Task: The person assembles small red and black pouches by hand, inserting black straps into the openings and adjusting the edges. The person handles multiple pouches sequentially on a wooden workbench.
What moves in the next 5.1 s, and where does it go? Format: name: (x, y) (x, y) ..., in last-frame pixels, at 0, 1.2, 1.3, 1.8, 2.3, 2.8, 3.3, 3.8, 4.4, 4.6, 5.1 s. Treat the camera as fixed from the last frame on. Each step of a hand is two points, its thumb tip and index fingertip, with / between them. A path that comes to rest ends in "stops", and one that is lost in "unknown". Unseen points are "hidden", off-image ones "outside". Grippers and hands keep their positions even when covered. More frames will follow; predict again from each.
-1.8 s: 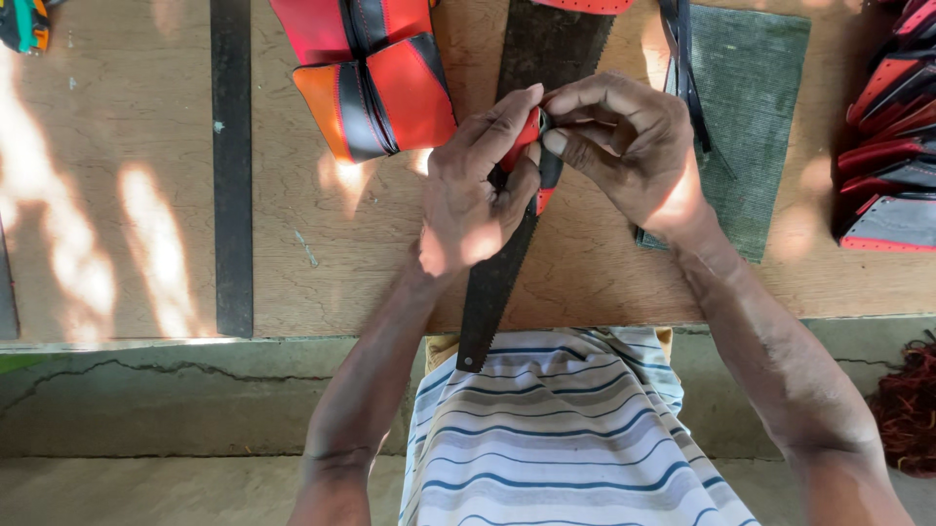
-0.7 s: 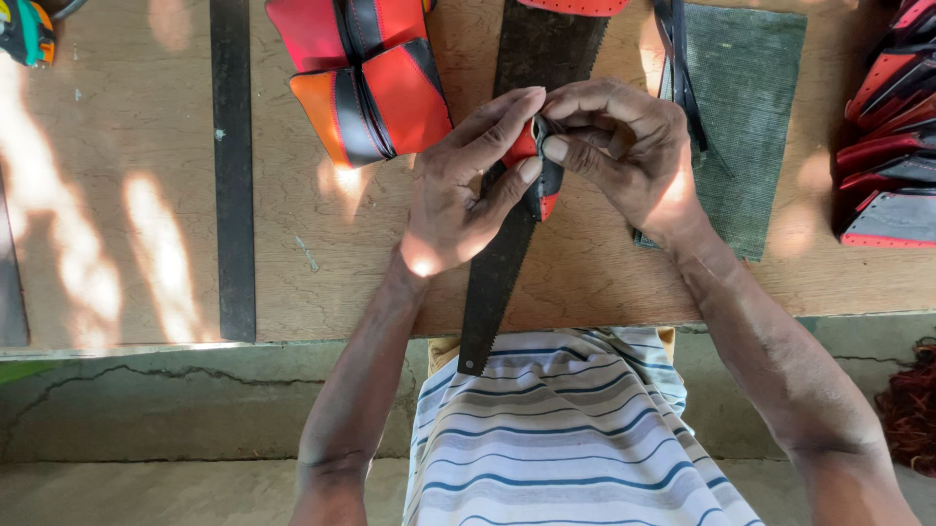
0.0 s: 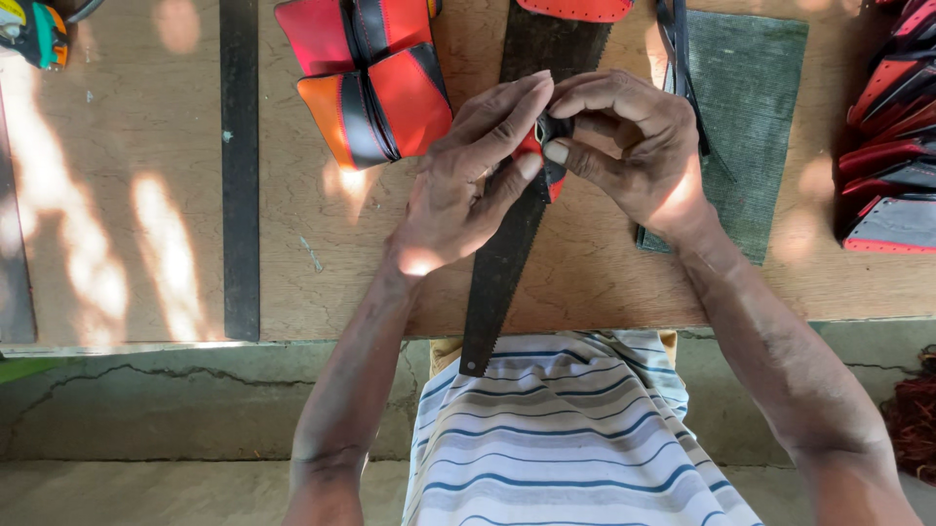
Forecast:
small red and black pouch: (544, 153) (537, 173) (539, 173) (539, 156) (539, 166) (538, 163) (538, 158) (528, 160) (531, 159) (531, 162) (521, 171)
left hand: (536, 160)/(546, 87) (528, 154)/(546, 104) (523, 156)/(549, 103) (546, 163)/(528, 66) (527, 162)/(519, 143) (538, 174)/(519, 148) (532, 183)/(517, 151) (523, 200)/(515, 173) (524, 201)/(509, 182) (523, 206)/(504, 181) (534, 214)/(512, 165)
right hand: (543, 149)/(549, 106) (541, 149)/(541, 118) (538, 150)/(540, 118) (551, 156)/(553, 123) (555, 168)/(556, 132) (558, 175)/(565, 141) (542, 177)/(554, 143) (543, 199)/(556, 168) (540, 213)/(560, 184) (545, 219)/(556, 191) (539, 220)/(553, 189)

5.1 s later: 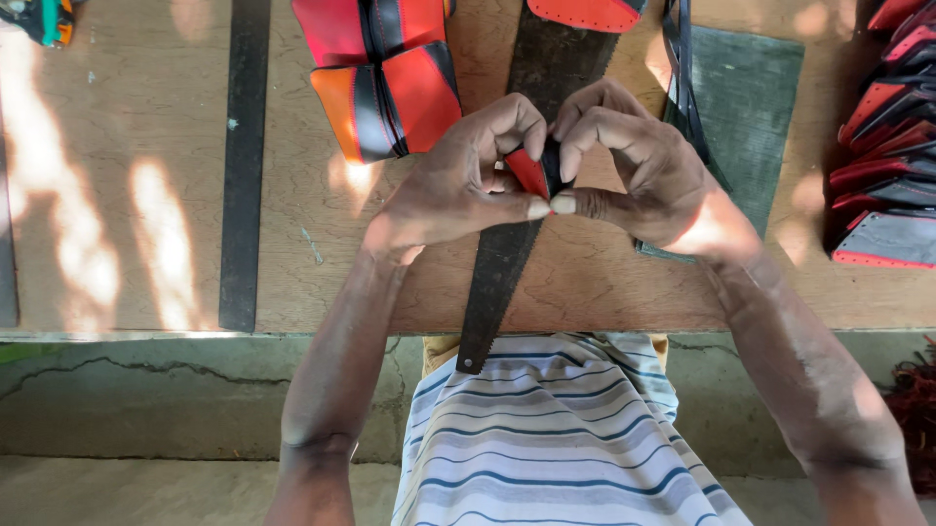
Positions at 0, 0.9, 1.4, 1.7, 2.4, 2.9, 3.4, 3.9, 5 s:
small red and black pouch: (535, 168) (540, 183) (537, 193) (541, 195) (535, 171) (538, 147) (566, 200) (635, 171) (675, 137)
left hand: (546, 211)/(527, 161) (555, 221)/(549, 166) (541, 214)/(533, 174) (535, 206)/(536, 171) (513, 147)/(541, 143) (524, 146)/(527, 120) (597, 126)/(602, 134) (681, 95)/(671, 109) (735, 76)/(722, 74)
right hand: (551, 218)/(567, 187) (562, 221)/(572, 192) (560, 214)/(572, 200) (569, 206)/(588, 182) (575, 203)/(573, 143) (560, 166)/(563, 125) (704, 88)/(704, 75) (719, 55)/(741, 31) (764, 32)/(760, 65)

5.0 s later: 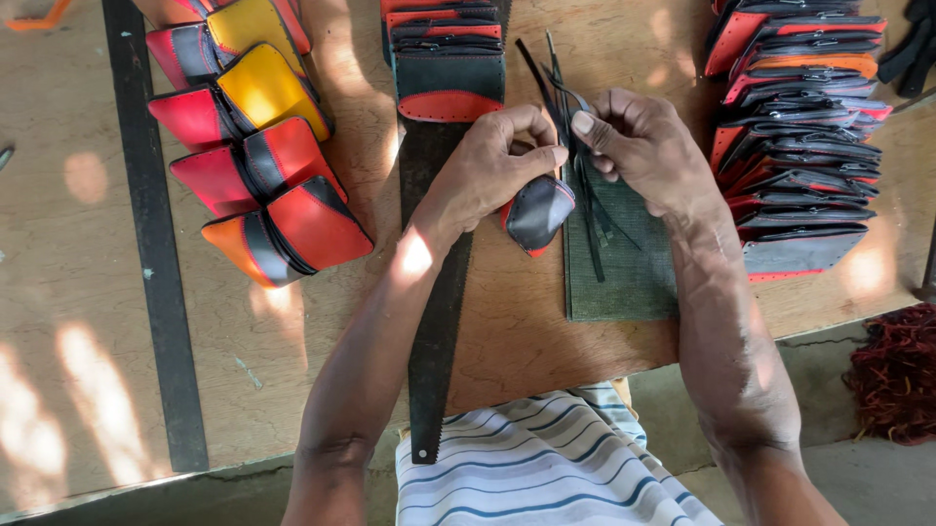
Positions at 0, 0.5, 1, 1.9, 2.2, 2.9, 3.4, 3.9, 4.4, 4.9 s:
small red and black pouch: (537, 212) (531, 212) (524, 225) (515, 287) (509, 312) (502, 299) (495, 289) (494, 286) (467, 385) (436, 435)
thin black strap with grey underside: (585, 146) (579, 170) (652, 165) (547, 255) (550, 268) (561, 266) (552, 256) (550, 258) (529, 302) (504, 353)
thin black strap: (588, 152) (581, 176) (652, 166) (547, 255) (550, 269) (556, 272) (549, 263) (550, 265) (573, 190) (571, 171)
left hand: (565, 156)/(557, 154) (544, 156)/(537, 155) (550, 176)/(564, 139) (556, 225)/(550, 228) (561, 266)/(539, 241) (534, 237)/(526, 224) (517, 222)/(519, 201) (517, 224)/(520, 218) (476, 356)/(474, 359) (401, 426)/(426, 405)
right hand: (576, 118)/(586, 141) (567, 172)/(590, 131) (656, 135)/(645, 110) (545, 217)/(544, 197) (547, 226)/(550, 215) (545, 221)/(538, 212) (540, 211)/(531, 193) (535, 219)/(526, 202) (600, 130)/(590, 135) (602, 118)/(595, 112)

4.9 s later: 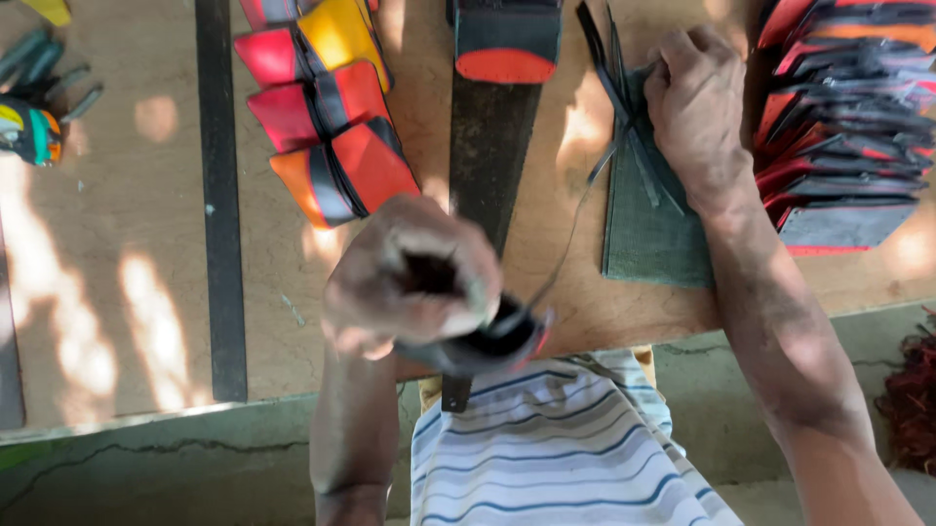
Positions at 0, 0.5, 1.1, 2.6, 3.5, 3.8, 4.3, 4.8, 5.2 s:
small red and black pouch: (483, 339) (486, 242) (474, 191) (497, 191) (498, 198) (497, 198) (494, 205) (486, 198) (486, 199)
thin black strap with grey underside: (559, 266) (518, 174) (619, 193) (566, 228) (546, 237) (541, 240) (535, 241) (525, 213) (528, 215)
thin black strap: (632, 120) (640, 102) stops
left hand: (450, 326)/(475, 310) (505, 189)/(504, 189) (488, 213)/(465, 144) (498, 218)/(497, 171) (501, 223)/(502, 178) (501, 223)/(503, 180) (511, 236)/(502, 183) (490, 237)/(495, 184) (482, 212)/(492, 190)
right hand: (672, 65)/(666, 58) (581, 115)/(578, 111) (643, 143)/(660, 122) (523, 208)/(521, 188) (517, 209)/(519, 191) (516, 210)/(519, 194) (516, 209)/(516, 193) (520, 238)/(504, 192) (521, 235)/(504, 197)

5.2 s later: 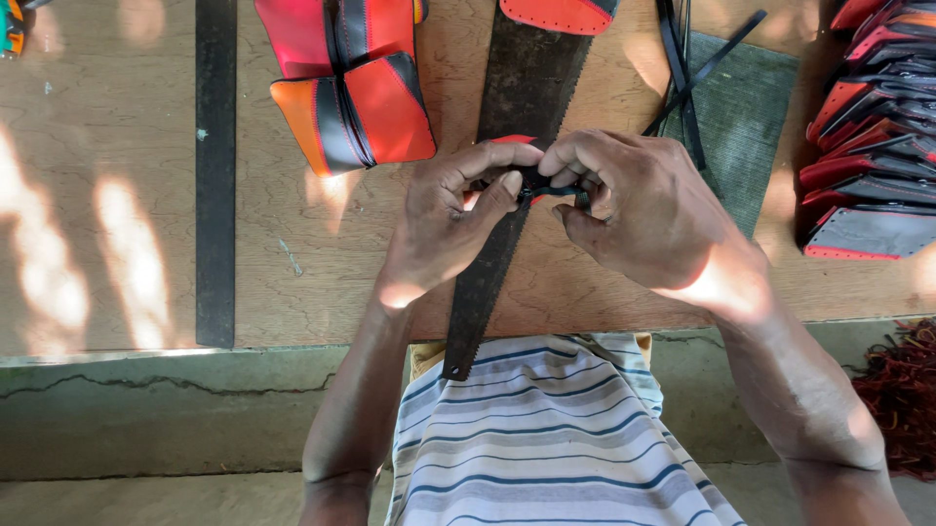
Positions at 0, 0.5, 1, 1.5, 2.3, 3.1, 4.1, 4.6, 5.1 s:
small red and black pouch: (526, 167) (531, 167) (535, 160) (509, 109) (536, 172) (527, 179) (526, 186) stops
thin black strap with grey underside: (573, 191) (566, 201) (562, 216) (578, 190) (594, 167) (575, 179) stops
left hand: (518, 181)/(533, 158) (537, 204)/(533, 164) (536, 204)/(535, 166) (534, 182)/(539, 153) (512, 181)/(526, 158) (524, 212)/(517, 162) (528, 210)/(519, 161) (525, 211)/(513, 164) (518, 212)/(503, 184)
right hand: (561, 212)/(550, 168) (565, 211)/(573, 191) (583, 234)/(587, 209) (615, 166)/(580, 197) (575, 181)/(582, 160) (571, 189)/(573, 174) (573, 176)/(576, 161) (573, 175)/(576, 163) (572, 180)/(572, 169)

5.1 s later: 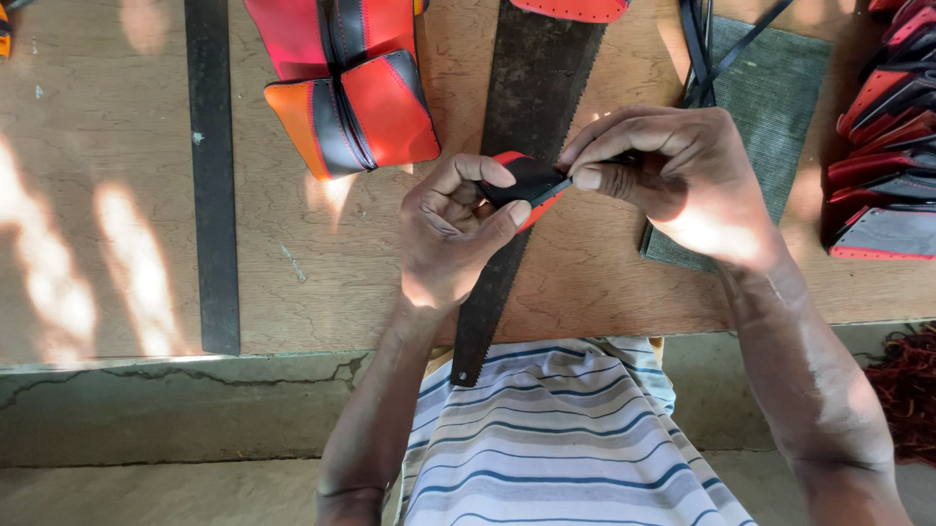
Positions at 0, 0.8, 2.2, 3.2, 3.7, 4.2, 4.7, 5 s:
small red and black pouch: (524, 186) (503, 185) (520, 194) (509, 201) (500, 199) (497, 201) (501, 219) (501, 222)
thin black strap with grey underside: (573, 177) (560, 199) (565, 216) (548, 207) (559, 191) (558, 192) (566, 193) (567, 197)
left hand: (521, 214)/(506, 184) (519, 215)/(485, 188) (498, 266)/(468, 201) (514, 264)/(461, 212) (497, 242)/(452, 204) (526, 220)/(474, 200) (527, 242)/(471, 212) (525, 253)/(468, 218)
right hand: (578, 181)/(577, 169) (564, 199)/(570, 189) (532, 242)/(552, 215) (554, 189)/(567, 177) (536, 196)/(553, 184) (537, 201)/(550, 186) (584, 180)/(598, 167) (587, 181)/(601, 176)

